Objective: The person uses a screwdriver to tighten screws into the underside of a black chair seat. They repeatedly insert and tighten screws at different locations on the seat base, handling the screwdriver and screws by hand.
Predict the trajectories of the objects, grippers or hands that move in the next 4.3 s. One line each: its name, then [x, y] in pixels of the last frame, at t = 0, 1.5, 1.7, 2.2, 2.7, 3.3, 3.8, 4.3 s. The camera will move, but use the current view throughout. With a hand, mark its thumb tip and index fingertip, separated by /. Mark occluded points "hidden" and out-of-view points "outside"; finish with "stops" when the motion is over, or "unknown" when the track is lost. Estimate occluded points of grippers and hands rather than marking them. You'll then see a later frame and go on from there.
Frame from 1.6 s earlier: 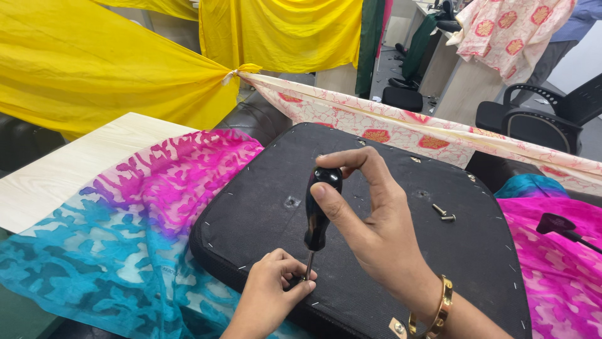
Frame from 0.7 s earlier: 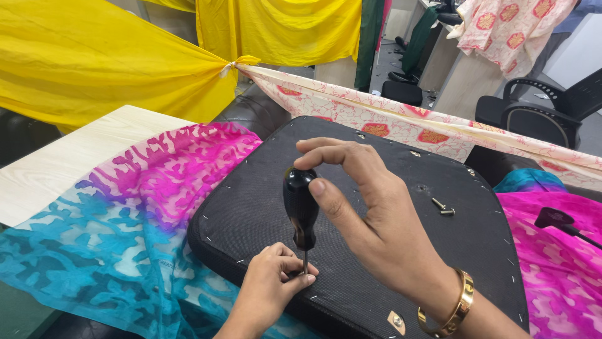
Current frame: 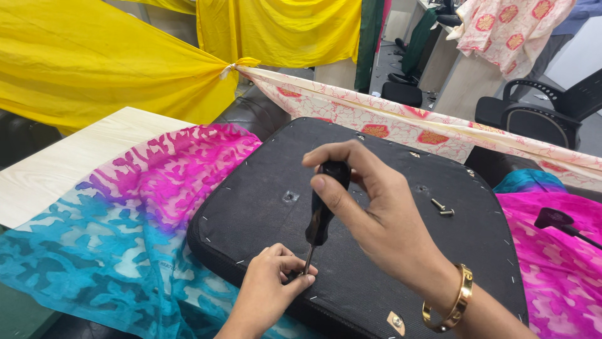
black-handled screwdriver: [322, 213] [316, 208] [321, 214] [313, 222] [318, 215] [321, 212] [323, 211] [318, 216]
right hand: [316, 185]/[313, 166] [324, 183]/[306, 146] [308, 194]/[315, 158] [304, 201]/[306, 167] [328, 187]/[312, 160] [340, 183]/[311, 160] [315, 186]/[313, 165] [307, 192]/[308, 162]

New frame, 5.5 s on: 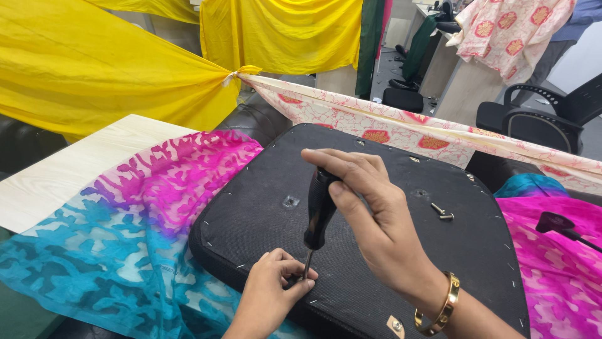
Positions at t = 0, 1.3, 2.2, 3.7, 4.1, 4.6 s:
right hand: [332, 189]/[310, 157] [327, 195]/[306, 158] [299, 206]/[292, 180] [302, 201]/[301, 173] [328, 194]/[307, 166] [330, 181]/[314, 166]

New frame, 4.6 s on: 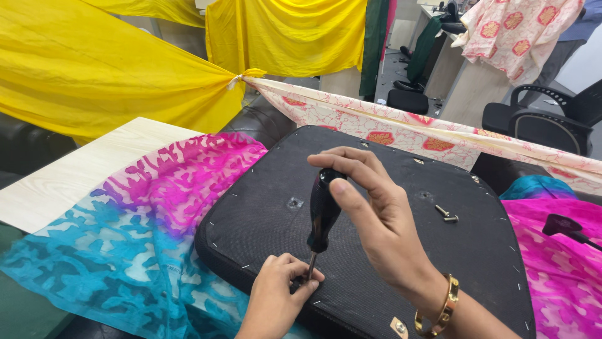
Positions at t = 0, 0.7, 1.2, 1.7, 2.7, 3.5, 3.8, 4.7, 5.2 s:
right hand: [332, 184]/[316, 169] [332, 190]/[312, 167] [317, 190]/[326, 170] [323, 182]/[325, 164] [311, 198]/[314, 178] [330, 187]/[310, 177] [325, 184]/[313, 173] [314, 189]/[310, 165] [323, 188]/[310, 165]

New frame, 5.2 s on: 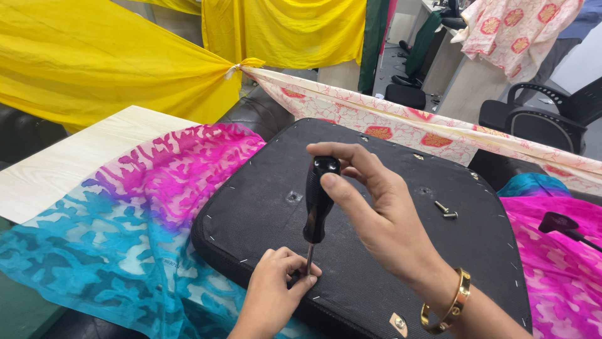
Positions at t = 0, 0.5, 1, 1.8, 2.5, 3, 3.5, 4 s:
left hand: [316, 278]/[317, 272] [316, 282]/[317, 273] [351, 232]/[319, 203] [340, 209]/[340, 203] [355, 210]/[347, 222] [351, 215]/[325, 192] [355, 232]/[312, 184] [333, 226]/[317, 199]
right hand: [327, 181]/[313, 156] [301, 191]/[326, 163] [309, 184]/[335, 161] [310, 202]/[311, 168] [335, 191]/[318, 166] [327, 191]/[328, 164] [309, 195]/[315, 169] [333, 189]/[324, 158]

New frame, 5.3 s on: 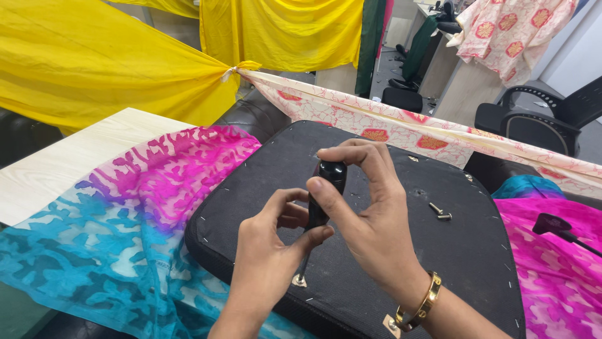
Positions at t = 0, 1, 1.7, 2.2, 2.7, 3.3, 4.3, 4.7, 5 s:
left hand: [335, 230]/[309, 194] [327, 238]/[310, 214] [330, 234]/[307, 222] [330, 237]/[310, 219] [328, 228]/[315, 209] [336, 231]/[332, 213] [329, 233]/[316, 213] [322, 232]/[326, 218] [338, 243]/[326, 213]
right hand: [313, 185]/[323, 161] [315, 200]/[317, 171] [301, 199]/[314, 166] [304, 194]/[319, 166] [340, 176]/[323, 145] [319, 181]/[329, 159] [314, 183]/[341, 164] [321, 181]/[350, 161] [320, 175]/[350, 158]

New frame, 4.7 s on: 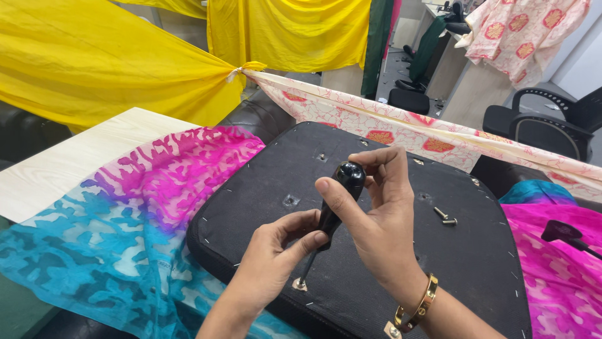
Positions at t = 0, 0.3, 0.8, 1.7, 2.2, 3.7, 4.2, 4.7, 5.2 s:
black-handled screwdriver: [330, 218] [331, 215] [318, 213] [311, 214] [314, 208] [317, 211] [317, 214] [324, 213] [328, 211]
left hand: [325, 236]/[329, 222] [341, 248]/[329, 217] [344, 219]/[340, 247] [339, 206]/[338, 224] [341, 216]/[335, 236] [342, 225]/[340, 240] [351, 215]/[341, 228] [349, 221]/[351, 236] [357, 213]/[346, 223]
right hand: [324, 185]/[354, 165] [323, 179]/[354, 162] [301, 192]/[339, 166] [292, 199]/[288, 181] [326, 190]/[301, 166] [328, 192]/[317, 167] [318, 192]/[324, 161] [325, 192]/[339, 165] [328, 191]/[345, 163]

